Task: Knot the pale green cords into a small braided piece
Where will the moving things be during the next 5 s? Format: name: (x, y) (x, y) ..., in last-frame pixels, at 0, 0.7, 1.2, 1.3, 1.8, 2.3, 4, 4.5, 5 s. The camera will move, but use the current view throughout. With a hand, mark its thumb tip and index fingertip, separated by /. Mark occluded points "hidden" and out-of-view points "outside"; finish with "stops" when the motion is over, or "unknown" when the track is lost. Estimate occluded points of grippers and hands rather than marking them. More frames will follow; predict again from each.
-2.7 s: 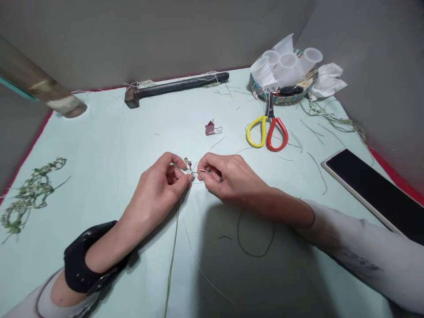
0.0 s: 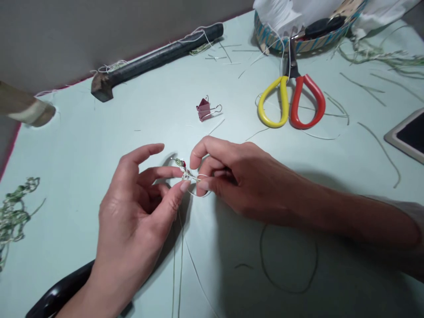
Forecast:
small braided piece of pale green and white cords: (185, 174) (178, 175) (180, 176) (179, 176) (182, 171) (186, 173) (183, 171) (194, 182) (184, 172)
left hand: (188, 177)/(165, 148) (194, 178)/(171, 154) (189, 183)/(166, 168) (188, 184)/(173, 182) (195, 187)/(200, 191) (188, 195)/(192, 197) (83, 206)/(67, 193) outside (184, 170)/(178, 175)
right hand: (210, 178)/(196, 175) (205, 178)/(199, 181) (201, 182)/(202, 196) (201, 180)/(198, 193) (198, 183)/(192, 195) (237, 188)/(232, 198) (232, 211)/(226, 186) (254, 215)/(255, 217) (306, 214)/(298, 220)

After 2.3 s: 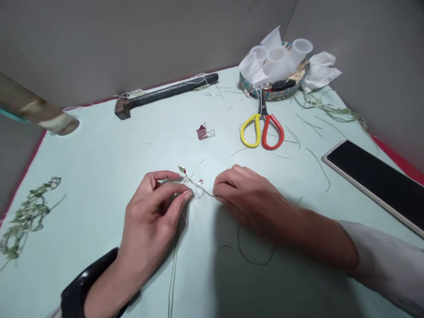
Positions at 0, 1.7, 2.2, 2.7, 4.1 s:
left hand: (188, 192)/(190, 195) (106, 199)/(93, 189) (247, 316)/outside (186, 174)/(180, 180) unknown
right hand: (223, 190)/(220, 199) (220, 209)/(216, 191) (234, 209)/(236, 213) (264, 204)/(261, 210) (198, 183)/(193, 189)

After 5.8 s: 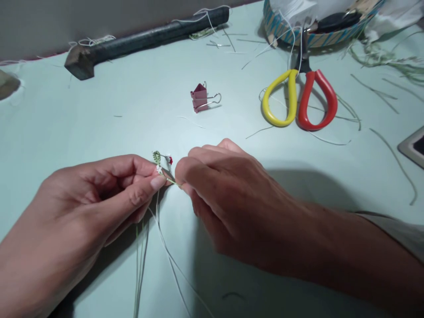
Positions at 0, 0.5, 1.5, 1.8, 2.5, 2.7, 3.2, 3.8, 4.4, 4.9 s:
small braided piece of pale green and white cords: (160, 168) (159, 168) (160, 169) (155, 180) hidden hidden hidden hidden hidden hidden
right hand: (195, 181)/(183, 202) (200, 197)/(191, 208) (170, 186)/(177, 198) (154, 211)/(147, 182) unknown

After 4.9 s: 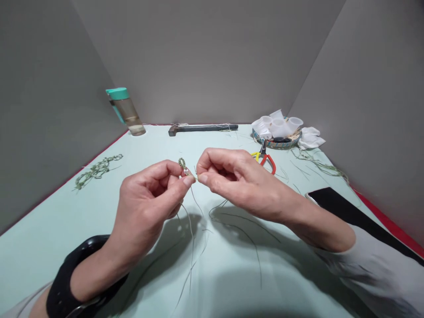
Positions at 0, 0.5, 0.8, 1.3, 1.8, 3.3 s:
small braided piece of pale green and white cords: (185, 170) (189, 173) (195, 173) (198, 172) (198, 175) (195, 170)
left hand: (190, 176)/(185, 185) (188, 177)/(188, 191) (196, 179)/(196, 192) (191, 182)/(192, 188) (193, 185)/(190, 193) (198, 186)/(196, 194)
right hand: (203, 179)/(208, 186) (196, 184)/(205, 185) (192, 182)/(206, 183) (189, 190)/(208, 188) (192, 187)/(205, 188) (184, 188)/(205, 186)

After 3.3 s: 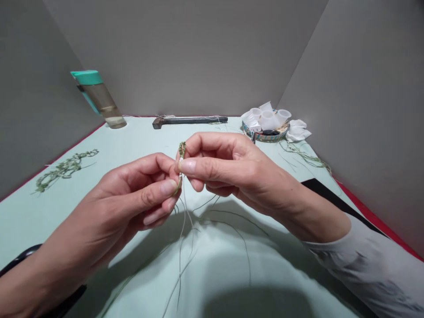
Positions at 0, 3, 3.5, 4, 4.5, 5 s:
small braided piece of pale green and white cords: (182, 159) (180, 157) (182, 159) (181, 159) (180, 160) (177, 171)
right hand: (167, 181)/(195, 177) (164, 176)/(186, 169) (166, 176)/(188, 171) (166, 169)/(187, 171) (168, 172)/(181, 172) (166, 195)/(169, 171)

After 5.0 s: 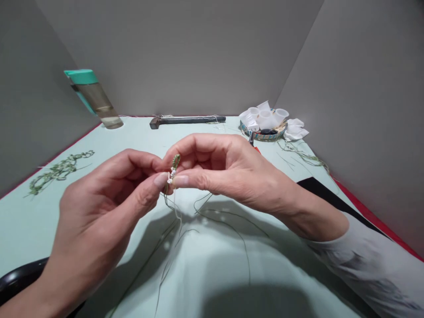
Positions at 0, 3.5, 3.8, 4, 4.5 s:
small braided piece of pale green and white cords: (173, 171) (189, 173) (190, 173) (190, 172) (183, 171)
left hand: (164, 177)/(165, 176) (177, 174)/(176, 180) unknown
right hand: (160, 196)/(164, 172) (187, 174)/(185, 173) (189, 170)/(188, 165) (189, 169)/(189, 161) (188, 169)/(194, 159)

